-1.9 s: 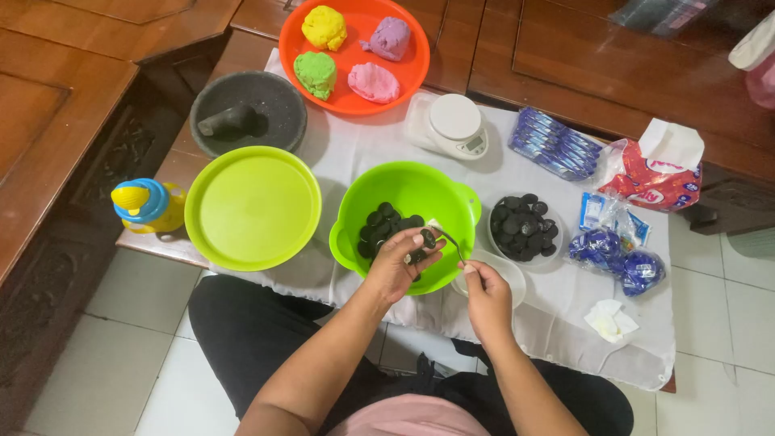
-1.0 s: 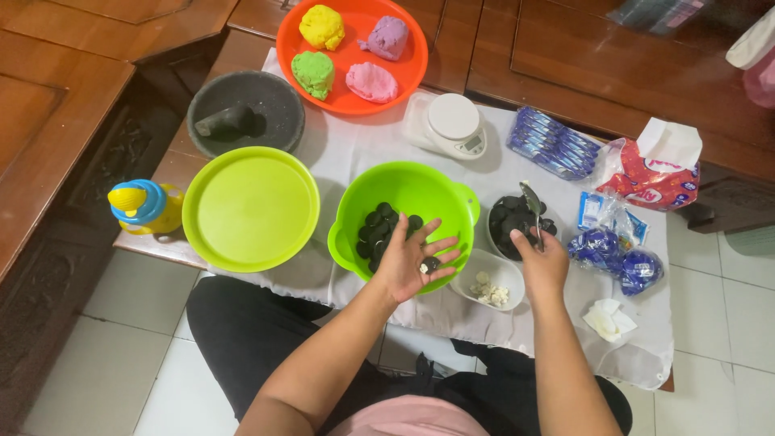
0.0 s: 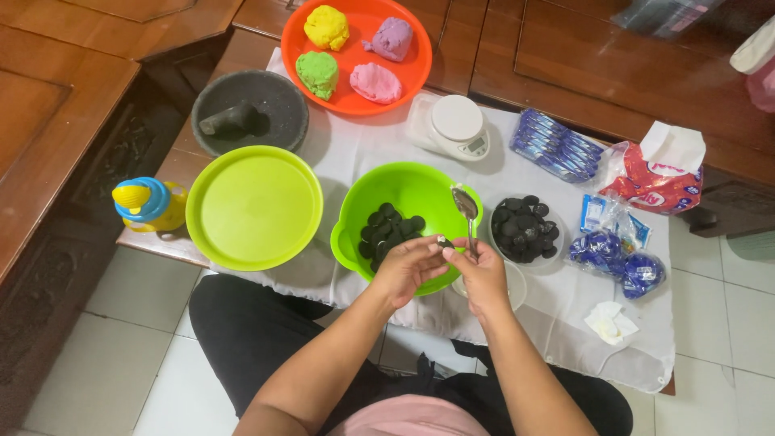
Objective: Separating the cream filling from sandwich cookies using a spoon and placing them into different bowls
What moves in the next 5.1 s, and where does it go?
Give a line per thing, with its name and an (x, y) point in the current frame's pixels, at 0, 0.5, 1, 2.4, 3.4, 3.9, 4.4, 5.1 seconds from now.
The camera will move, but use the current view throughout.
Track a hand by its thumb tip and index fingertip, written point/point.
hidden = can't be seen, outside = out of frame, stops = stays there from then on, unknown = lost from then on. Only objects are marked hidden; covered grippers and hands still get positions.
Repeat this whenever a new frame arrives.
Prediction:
metal spoon: (469, 219) (454, 228) (442, 245) (466, 236) (525, 232) (466, 237) (464, 236) (559, 217)
dark sandwich cookie with cream: (443, 243) (430, 246) (423, 236) (445, 249) hidden hidden hidden hidden
dark sandwich cookie with cream: hidden hidden hidden hidden hidden (446, 242) (441, 251) (429, 246)
left hand: (434, 248)/(439, 236) (426, 239)/(428, 237) (417, 232)/(417, 227) (441, 249)/(441, 233) (420, 252)/(423, 249) (447, 254)/(445, 236) (437, 261)/(434, 248) (429, 258)/(428, 235)
right hand: (440, 251)/(452, 239) (446, 247)/(443, 244) (455, 269)/(444, 265) (463, 260)/(453, 258) (502, 255)/(507, 249) (446, 268)/(454, 250) (443, 260)/(449, 251) (545, 232)/(542, 236)

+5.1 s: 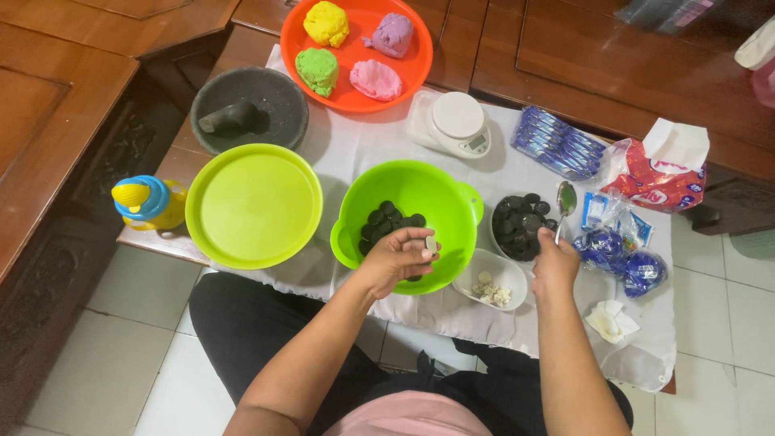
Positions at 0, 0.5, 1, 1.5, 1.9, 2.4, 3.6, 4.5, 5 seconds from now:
metal spoon: (562, 214) (451, 256) (449, 259) (448, 252) (450, 254) (452, 252) (458, 251) (462, 245) (464, 245)
dark sandwich cookie with cream: (430, 243) (422, 232) (423, 235) (427, 239) (431, 241) (436, 241) (437, 238) (445, 255) (446, 259)
left hand: (430, 255)/(430, 233) (430, 245)/(417, 221) (422, 249)/(419, 230) (425, 253)/(424, 237) (435, 253)/(428, 235) (440, 255)/(431, 237) (443, 252)/(433, 231) (450, 265)/(444, 233) (445, 275)/(441, 237)
right hand: (548, 229)/(545, 233) (462, 281)/(449, 277) (460, 287)/(450, 281) (459, 279)/(451, 271) (459, 277)/(448, 270) (459, 273)/(449, 268) (464, 274)/(453, 268) (468, 269)/(461, 262) (472, 269)/(462, 265)

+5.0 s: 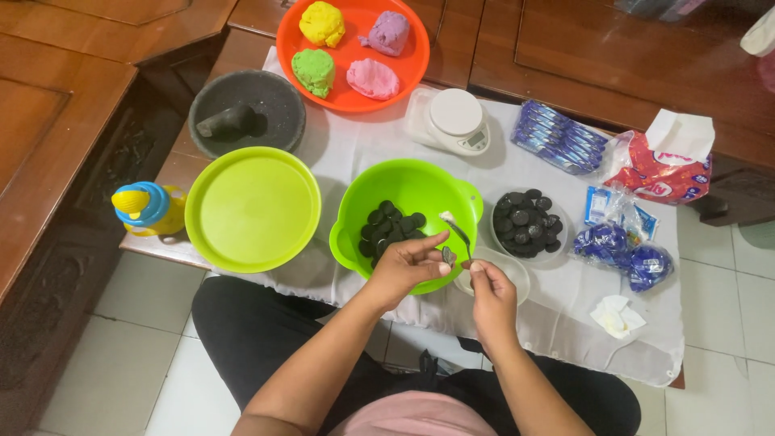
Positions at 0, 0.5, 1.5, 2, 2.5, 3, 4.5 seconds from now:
metal spoon: (465, 241) (465, 250) (465, 252) (482, 223) (562, 211) (545, 223) (462, 237)
dark sandwich cookie with cream: (447, 256) (430, 238) (443, 251) (458, 250) hidden hidden hidden
left hand: (446, 272)/(442, 234) (427, 250)/(428, 228) (442, 270)/(442, 242) (458, 266)/(460, 236) (409, 242)/(408, 238) (407, 246)/(406, 244) (433, 232)/(423, 209)
right hand: (474, 265)/(463, 261) (473, 278)/(459, 276) (476, 280)/(462, 278) (468, 254)/(467, 255) (541, 229)/(544, 226) (522, 248)/(525, 241) (474, 267)/(461, 261)

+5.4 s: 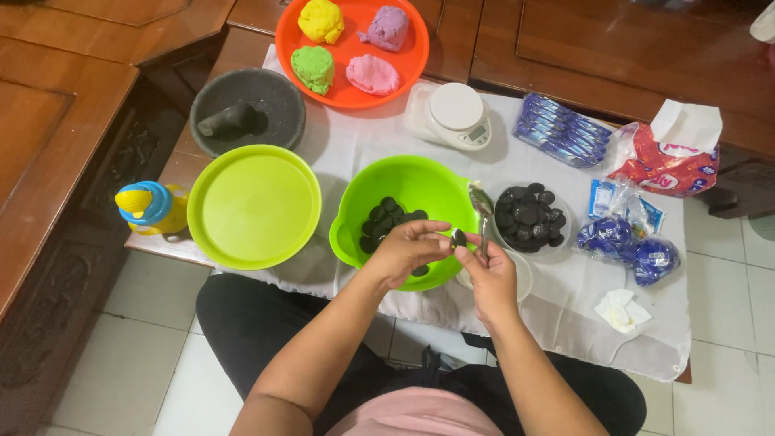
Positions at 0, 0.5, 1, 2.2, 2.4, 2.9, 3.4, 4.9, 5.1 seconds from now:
metal spoon: (482, 217) (476, 224) (498, 216) (467, 256) (465, 255) (468, 259) (480, 253) (521, 308) (533, 307)
dark sandwich cookie with cream: (458, 239) (453, 241) (453, 245) (437, 232) (442, 237) (441, 234) (456, 245) (507, 277) (500, 276)
left hand: (448, 245)/(447, 226) (449, 249)/(446, 236) (450, 253)/(451, 243) (435, 243)/(435, 228) (438, 250)/(441, 233) (439, 247)/(441, 229) (451, 259)/(453, 240) (511, 280)/(506, 281) (505, 286)/(494, 278)
right hand: (457, 251)/(465, 235) (452, 257)/(461, 241) (480, 245)/(479, 242) (481, 285)/(464, 285) (476, 285)/(462, 283) (478, 286)/(461, 288) (487, 280)/(471, 281) (536, 327)/(530, 325) (555, 328)/(546, 324)

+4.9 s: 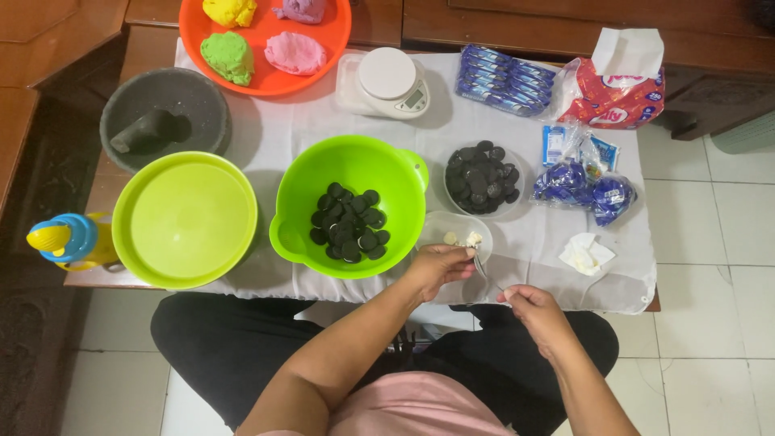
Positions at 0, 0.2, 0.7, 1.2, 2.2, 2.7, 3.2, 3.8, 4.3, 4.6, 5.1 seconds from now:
metal spoon: (488, 277) (501, 274) (493, 260) (497, 255) (493, 260) (492, 254) (486, 259) (482, 266) (487, 266) (501, 261) (493, 264)
dark sandwich cookie with cream: (470, 248) (463, 249) (454, 255) (465, 246) (461, 238) (467, 242) (474, 245) (468, 239) (466, 241) (467, 238) (465, 244)
left hand: (473, 252)/(470, 252) (469, 258)/(459, 251) (461, 264)/(452, 251) (463, 248)/(463, 243) (454, 240)/(460, 238) (465, 249)/(467, 243) (476, 250)/(473, 252) (472, 248)/(466, 248) (471, 250)/(465, 244) (467, 248)/(465, 238) (467, 256)/(461, 244)
right hand: (504, 294)/(499, 292) (523, 292)/(515, 289) (518, 280)/(509, 272) (515, 280)/(501, 269) (506, 287)/(496, 276) (501, 283)/(496, 273) (493, 284)/(486, 274) (488, 294)/(482, 284) (494, 298)/(487, 286) (510, 295)/(507, 282) (506, 296)/(499, 284)

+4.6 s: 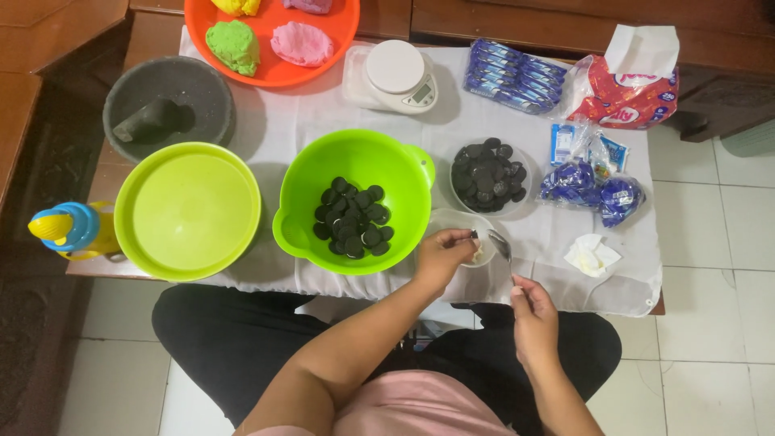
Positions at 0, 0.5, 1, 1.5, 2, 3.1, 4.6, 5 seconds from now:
metal spoon: (507, 259) (499, 262) (503, 261) (493, 260) (489, 262) (494, 279) (504, 266) (498, 265)
dark sandwich cookie with cream: (473, 235) (471, 241) (479, 248) (485, 261) (479, 253) (472, 245) stops
left hand: (473, 245)/(471, 235) (473, 253)/(468, 240) (473, 262)/(474, 233) (479, 274)/(484, 247) (479, 263)/(473, 250) (474, 251)/(467, 246) (471, 259)/(463, 249) (472, 259)/(464, 249)
right hand: (516, 293)/(512, 280) (512, 294)/(504, 282) (512, 289)/(505, 279) (502, 287)/(491, 278) (503, 282)/(493, 278) (517, 295)/(509, 286) (524, 290)/(515, 281) (518, 287)/(506, 280)

